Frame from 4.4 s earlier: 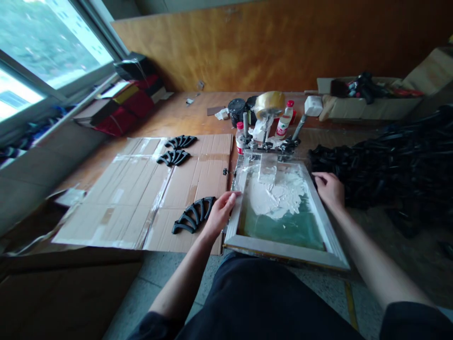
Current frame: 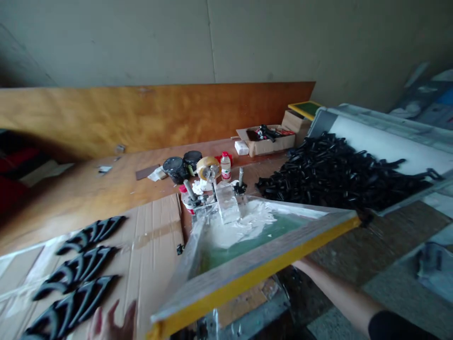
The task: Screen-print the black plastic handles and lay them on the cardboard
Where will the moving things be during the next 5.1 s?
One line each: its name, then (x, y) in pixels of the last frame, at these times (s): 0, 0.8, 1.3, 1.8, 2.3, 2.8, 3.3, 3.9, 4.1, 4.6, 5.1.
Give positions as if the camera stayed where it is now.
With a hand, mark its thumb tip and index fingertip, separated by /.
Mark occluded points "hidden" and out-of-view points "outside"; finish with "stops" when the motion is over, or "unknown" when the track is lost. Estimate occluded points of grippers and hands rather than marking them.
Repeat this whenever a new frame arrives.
hinged screen-printing frame: (248, 241) (248, 241) (248, 241) (248, 241) (248, 241) (248, 241) (260, 281) (249, 272) stops
small ink-covered squeegee: (227, 203) (227, 203) (227, 203) (227, 203) (227, 203) (227, 203) (227, 203) (246, 245) (246, 248) (237, 259) (255, 300)
black plastic handle: hidden hidden hidden (296, 214) (258, 252) (235, 277) hidden hidden hidden hidden hidden

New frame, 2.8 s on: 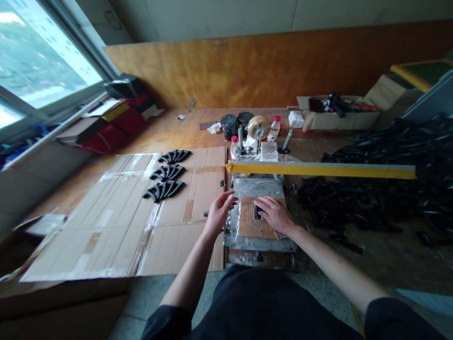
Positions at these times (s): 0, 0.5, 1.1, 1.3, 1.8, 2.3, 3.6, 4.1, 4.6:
hinged screen-printing frame: (297, 166) (280, 210) (271, 213) (271, 213) (271, 212) (271, 213) (297, 165) stops
small ink-covered squeegee: (269, 152) (269, 152) (276, 193) (275, 195) (266, 198) (273, 224) (266, 151) stops
black plastic handle: hidden hidden hidden hidden hidden hidden hidden (316, 204) (263, 212)
left hand: (233, 195)/(235, 194) (237, 200)/(242, 201) (242, 217)/(239, 210) (242, 216)/(239, 210) (241, 217)/(239, 210) (242, 217)/(239, 210) (251, 195)/(258, 199) unknown

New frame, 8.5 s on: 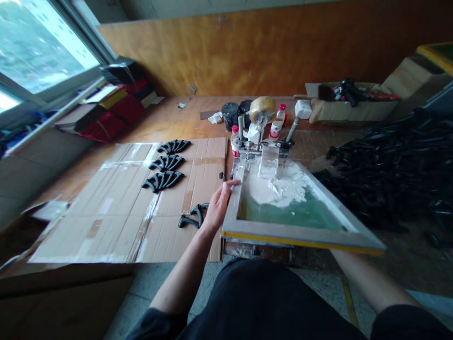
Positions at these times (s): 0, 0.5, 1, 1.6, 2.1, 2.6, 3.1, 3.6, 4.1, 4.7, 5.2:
hinged screen-printing frame: (287, 198) (271, 206) (272, 207) (293, 189) (306, 161) (306, 161) (306, 161) (273, 208) (272, 207) (275, 207) (304, 164)
small ink-covered squeegee: (268, 161) (262, 194) (261, 214) (270, 149) (270, 149) (270, 149) (270, 149) (270, 149) (269, 214) (266, 177) (270, 141)
black plastic handle: hidden hidden hidden hidden (244, 215) (225, 220) (206, 224) (187, 229) stops
black plastic handle: hidden hidden hidden hidden hidden (308, 189) (260, 206) hidden hidden hidden (263, 205)
left hand: (228, 185)/(239, 184) (240, 208)/(237, 200) (240, 209)/(237, 202) (223, 172)/(238, 174) (252, 213)/(258, 221) unknown

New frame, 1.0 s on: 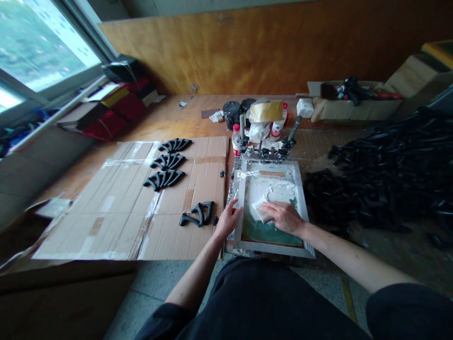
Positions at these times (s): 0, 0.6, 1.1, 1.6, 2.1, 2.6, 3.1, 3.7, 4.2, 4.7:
hinged screen-printing frame: (273, 206) (295, 187) (309, 159) (309, 159) (309, 159) (273, 206) (273, 206) (275, 206) (306, 163) (294, 149)
small ink-covered squeegee: (263, 212) (272, 147) (272, 147) (272, 147) (272, 147) (272, 147) (271, 213) (268, 175) (271, 140) (271, 140)
black plastic handle: hidden hidden (245, 213) (226, 218) (207, 223) (188, 227) stops
black plastic handle: hidden hidden hidden (311, 188) (262, 205) hidden hidden hidden (264, 204) (191, 232)
left hand: (241, 207)/(238, 200) (225, 170)/(239, 172) (253, 211)/(259, 219) unknown
right hand: (271, 211)/(261, 209) (311, 159)/(307, 160) (260, 211)/(260, 213) (310, 194)/(307, 192) (261, 204)/(262, 204) (282, 177)/(285, 164) (272, 213)/(269, 215) (272, 172)/(270, 158) (271, 205)/(275, 205) (302, 190)/(294, 191)

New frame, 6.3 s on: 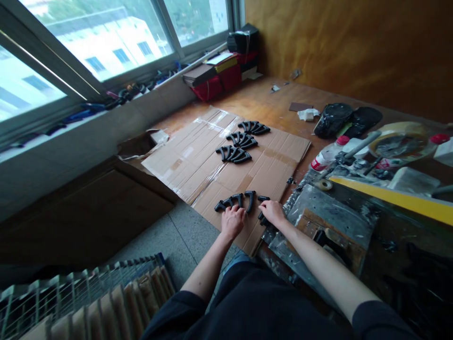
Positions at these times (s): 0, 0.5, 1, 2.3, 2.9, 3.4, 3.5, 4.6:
hinged screen-printing frame: (403, 195) (403, 195) (403, 195) (329, 248) (318, 240) (323, 243) (324, 244) (379, 208)
small ink-covered squeegee: (413, 181) (413, 181) (413, 181) (413, 181) (333, 265) (338, 245) (342, 228) (369, 175)
black plastic handle: (264, 200) (258, 195) (244, 192) (238, 181) stops
black plastic handle: (250, 200) (250, 196) (239, 190) (232, 177) stops
black plastic handle: (239, 199) (240, 194) (232, 183) (226, 175) stops
black plastic handle: (230, 202) (231, 195) (225, 179) (222, 173) stops
black plastic handle: (221, 206) (223, 199) (218, 177) (216, 170) stops
black plastic handle: (331, 246) (331, 246) (331, 246) hidden hidden hidden hidden (255, 207)
left hand: (246, 212)/(245, 213) (254, 210)/(247, 204) (236, 201)/(235, 192) (326, 231)/(318, 225) (301, 232)/(297, 220) (304, 233)/(299, 220) (306, 234)/(301, 219) (270, 213)/(268, 219)
right hand: (260, 205)/(260, 208) (255, 201)/(253, 202) (247, 216)/(245, 206) (445, 275)/(442, 262) (346, 268)/(339, 271) (343, 255)/(337, 247) (347, 241)/(345, 226) (408, 287)/(400, 279)

